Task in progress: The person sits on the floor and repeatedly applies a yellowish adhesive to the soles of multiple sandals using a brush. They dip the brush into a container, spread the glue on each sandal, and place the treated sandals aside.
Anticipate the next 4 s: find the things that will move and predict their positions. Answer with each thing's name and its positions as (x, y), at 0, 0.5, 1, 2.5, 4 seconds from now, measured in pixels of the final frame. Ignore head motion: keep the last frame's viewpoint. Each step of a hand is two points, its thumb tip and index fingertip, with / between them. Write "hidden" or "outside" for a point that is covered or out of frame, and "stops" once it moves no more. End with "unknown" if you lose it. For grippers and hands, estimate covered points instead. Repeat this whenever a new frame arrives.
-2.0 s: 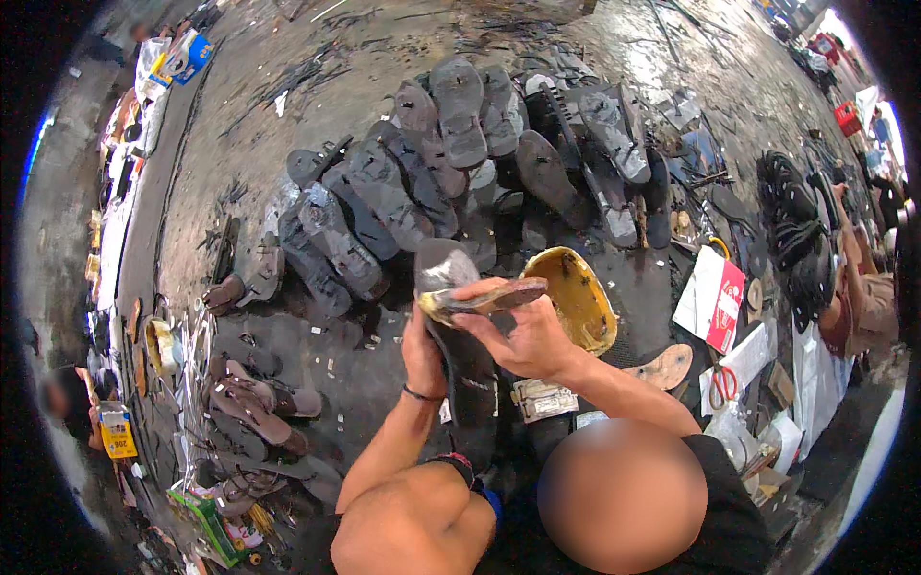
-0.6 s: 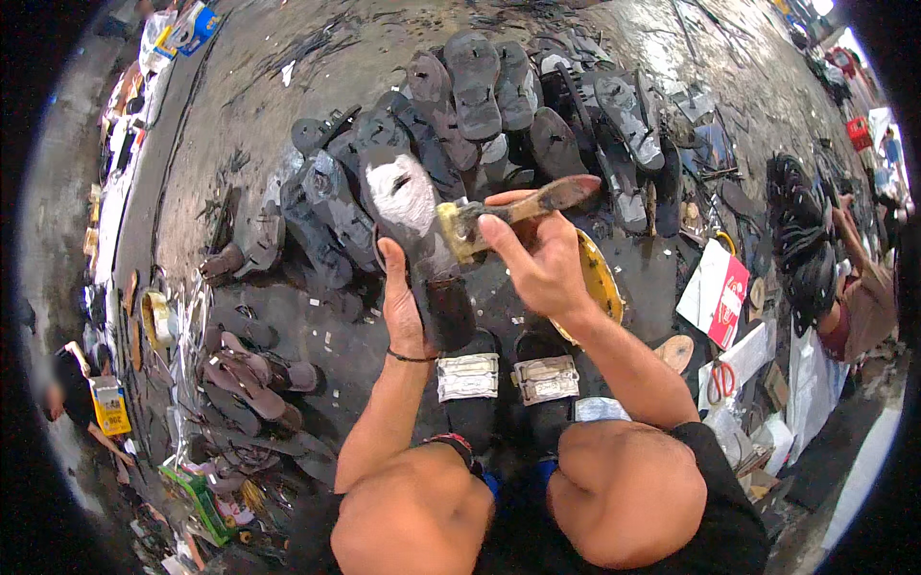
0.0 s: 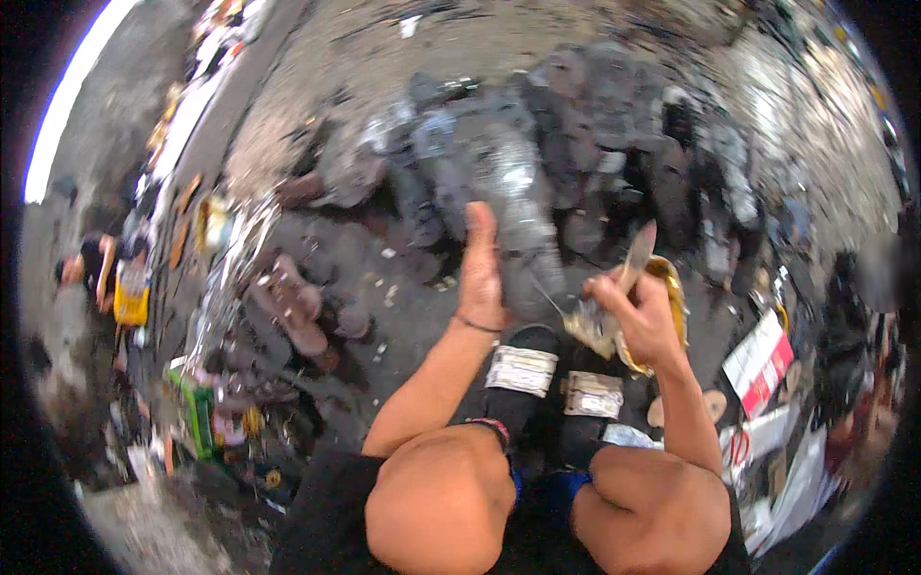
wooden-handled glue brush: (616, 292) (711, 192) (669, 296) (645, 243) (628, 236)
dark flip-flop sandal: (511, 216) (718, 113) (683, 121) stops
brown flip-flop sandal: hidden (288, 270) (498, 337) (532, 311) (528, 225)
left hand: (475, 208)/(529, 211) (321, 268)/(290, 262) (440, 379)/(453, 365) (513, 261)/(545, 255) (488, 219)/(560, 233)
right hand: (590, 288)/(586, 282) (719, 156)/(713, 163) (666, 302)/(675, 288) (595, 264)/(605, 246) (600, 241)/(600, 232)

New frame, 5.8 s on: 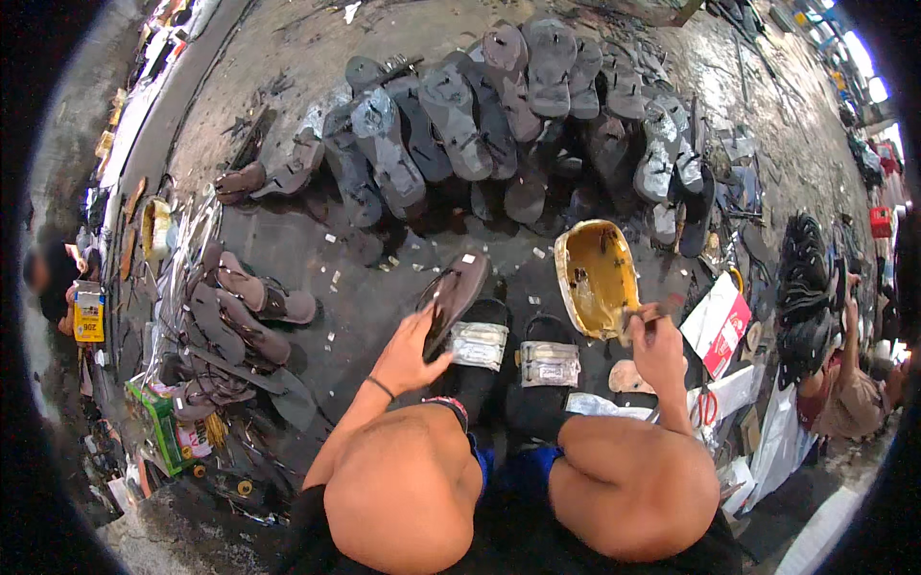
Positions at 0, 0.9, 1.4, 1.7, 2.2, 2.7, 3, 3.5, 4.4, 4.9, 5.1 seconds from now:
wooden-handled glue brush: (648, 315) (561, 198) (570, 222) (525, 230) (524, 224) (569, 215) (581, 242) (667, 281) (663, 208) (666, 242) (719, 269)
brown flip-flop sandal: (452, 302) (483, 291) (447, 307) (461, 215) (450, 188) (398, 151) (322, 94) stops
brown flip-flop sandal: (240, 183) (240, 183) (240, 183) (240, 183) (240, 183) (240, 183) (240, 183) (235, 176) (286, 279) (337, 354) (337, 354)
dark grey flip-flop sandal: (294, 162) (294, 162) (294, 162) (294, 162) (294, 162) (294, 162) (294, 162) (294, 162) (274, 187) (308, 319) (308, 319)
left hand: (450, 348)/(440, 305) (451, 222)/(489, 217) (420, 260)/(465, 267) (409, 210)/(467, 217) (410, 179)/(467, 187) (361, 152)/(396, 138) (265, 124)/(292, 116) (258, 165)/(238, 185) (294, 211)/(286, 224) (242, 210)/(232, 201) (253, 187)/(250, 180)
right hand: (633, 320)/(641, 316) (532, 218)/(541, 201) (573, 219)/(555, 212) (504, 245)/(504, 229) (508, 234)/(510, 215) (538, 230)/(538, 216) (564, 246)/(562, 234) (650, 275)/(656, 267) (659, 207)/(666, 198) (667, 250)/(675, 237) (701, 265)/(711, 259)

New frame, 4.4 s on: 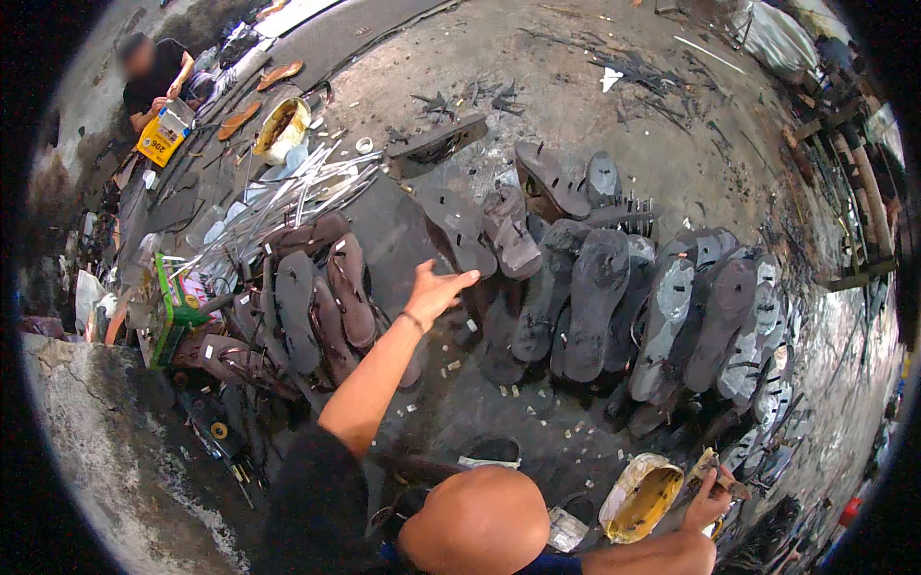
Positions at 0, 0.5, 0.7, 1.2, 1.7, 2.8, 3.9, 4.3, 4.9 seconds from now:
wooden-handled glue brush: (717, 476) (699, 501) (711, 535) (659, 489) (640, 539) (646, 507) (660, 492) (634, 487) (671, 479)
brown flip-flop sandal: (419, 344) (423, 440) stops
dark grey flip-flop sandal: (458, 233) (413, 392) stops
dark flip-flop sandal: (436, 145) (436, 145) (436, 145) (449, 235) (528, 421) (550, 394) (576, 512) (644, 461) (658, 464)
left hand: (462, 275)/(438, 265) (407, 222)/(401, 201) (422, 187)/(422, 174) (449, 251)/(459, 244) (512, 446)/(535, 428) (551, 410)/(554, 363) (552, 432)/(577, 443) (594, 405)/(622, 418) (610, 413)/(635, 405)
right hand: (715, 475)/(724, 469) (695, 507)/(707, 500) (703, 525)/(713, 524) (656, 496)/(667, 493) (631, 539)/(645, 535) (631, 510)/(636, 495) (664, 491)/(659, 473) (631, 486)/(639, 473) (653, 480)/(657, 468)

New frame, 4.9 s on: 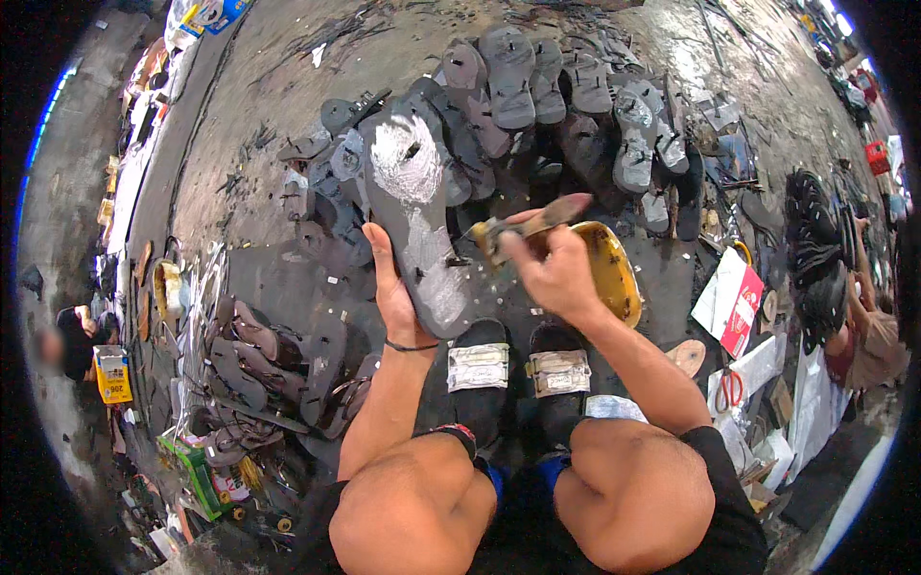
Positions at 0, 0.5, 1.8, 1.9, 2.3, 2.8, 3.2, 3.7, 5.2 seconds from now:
wooden-handled glue brush: (528, 227) (557, 249) (630, 281) (626, 260) (518, 265) (492, 254) (482, 268) (517, 234) (645, 319)
brown flip-flop sandal: (350, 398) (350, 398) (350, 398) (350, 398) (350, 398) (350, 398) (350, 398) (350, 398) (423, 344)
dark grey flip-flop sandal: (322, 369) hidden (495, 327) (488, 316) (479, 305) (437, 257) (442, 245) (444, 202) (370, 160)
dark flip-flop sandal: (414, 216) (292, 263) (275, 290) stops
left hand: (365, 229)/(412, 209) (268, 296)/(288, 284) (532, 355)/(542, 323) (486, 284)/(506, 273) (438, 256)/(469, 249) (384, 254)/(430, 241) (405, 239)/(473, 243) (395, 215)/(453, 211) (445, 363)/(437, 345)
right hand: (502, 244)/(504, 232) (549, 251)/(547, 242) (612, 290)/(607, 274) (596, 274)/(601, 248) (504, 258)/(509, 240) (481, 256)/(470, 240) (464, 288)/(462, 270) (496, 251)/(495, 235) (629, 330)/(642, 321)

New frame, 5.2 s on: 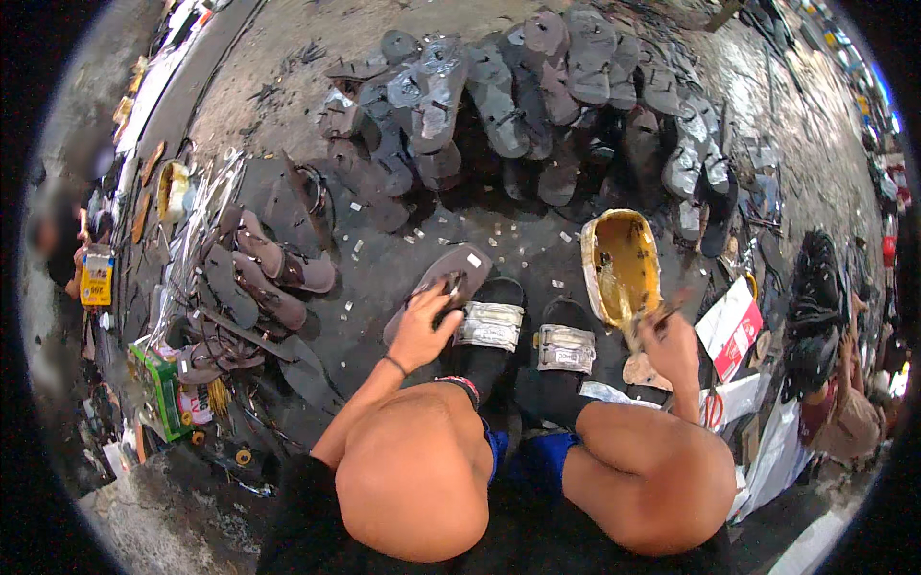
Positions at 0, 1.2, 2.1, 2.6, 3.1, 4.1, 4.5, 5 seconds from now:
wooden-handled glue brush: (655, 319) (547, 220) (618, 194) (622, 193) (668, 242) (639, 298) (643, 304) (632, 272)
brown flip-flop sandal: (439, 292) (490, 233) (499, 150) (493, 152) (436, 94) stops
brown flip-flop sandal: (291, 262) (291, 262) (291, 262) (291, 262) (291, 262) (281, 268) (355, 268) (483, 269)
left hand: (454, 317)/(449, 297) (450, 203)/(486, 211) (455, 148)/(510, 157) (441, 142)/(508, 157) (437, 160)/(401, 138) (278, 250)/(257, 233) (357, 336)/(334, 305) (501, 294)/(493, 253)
right hand: (639, 325)/(651, 321) (566, 210)/(555, 200) (562, 202)/(562, 192) (576, 199)/(577, 189) (643, 239)/(647, 229) (631, 301)/(644, 305) (625, 312)/(640, 318) (623, 280)/(614, 266)

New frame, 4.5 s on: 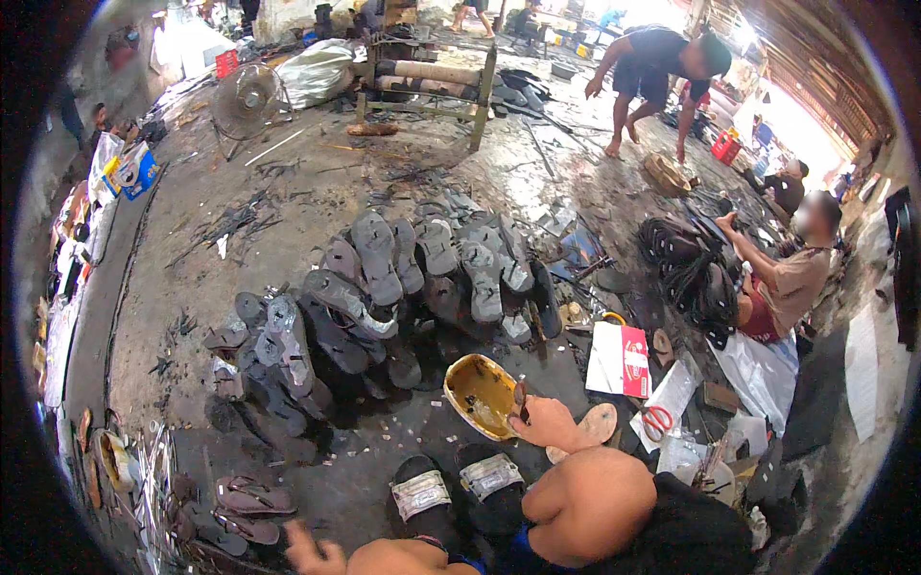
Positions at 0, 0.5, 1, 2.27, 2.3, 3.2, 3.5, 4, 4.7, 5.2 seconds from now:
wooden-handled glue brush: (520, 404) (479, 395) (415, 366) (403, 376) (390, 400) (440, 380) (502, 262) (488, 358) (482, 397) (403, 359)
brown flip-flop sandal: (294, 496) (385, 455) (388, 421) (345, 388) (346, 387) (376, 316) (487, 222) (451, 223) hidden hidden
brown flip-flop sandal: (256, 497) (256, 497) (256, 497) (256, 497) (256, 497) (256, 497) (256, 497) (297, 497) (386, 458) (391, 449)
left hand: (325, 544)/(293, 528) (412, 466)/(389, 440) (344, 404)/(368, 390) (310, 393)/(357, 383) (315, 396)/(369, 389) (338, 413)/(335, 391) (279, 521)/(258, 489) (313, 542)/(295, 516) (377, 445)/(377, 428) (336, 421)/(363, 406)
right hand: (509, 418)/(526, 414) (474, 405)/(465, 399) (398, 393)/(397, 381) (392, 397)/(392, 389) (381, 423)/(379, 412) (428, 380)/(425, 383) (494, 239)/(498, 246) (483, 358)/(489, 352) (472, 417)/(470, 402) (382, 389)/(384, 370)

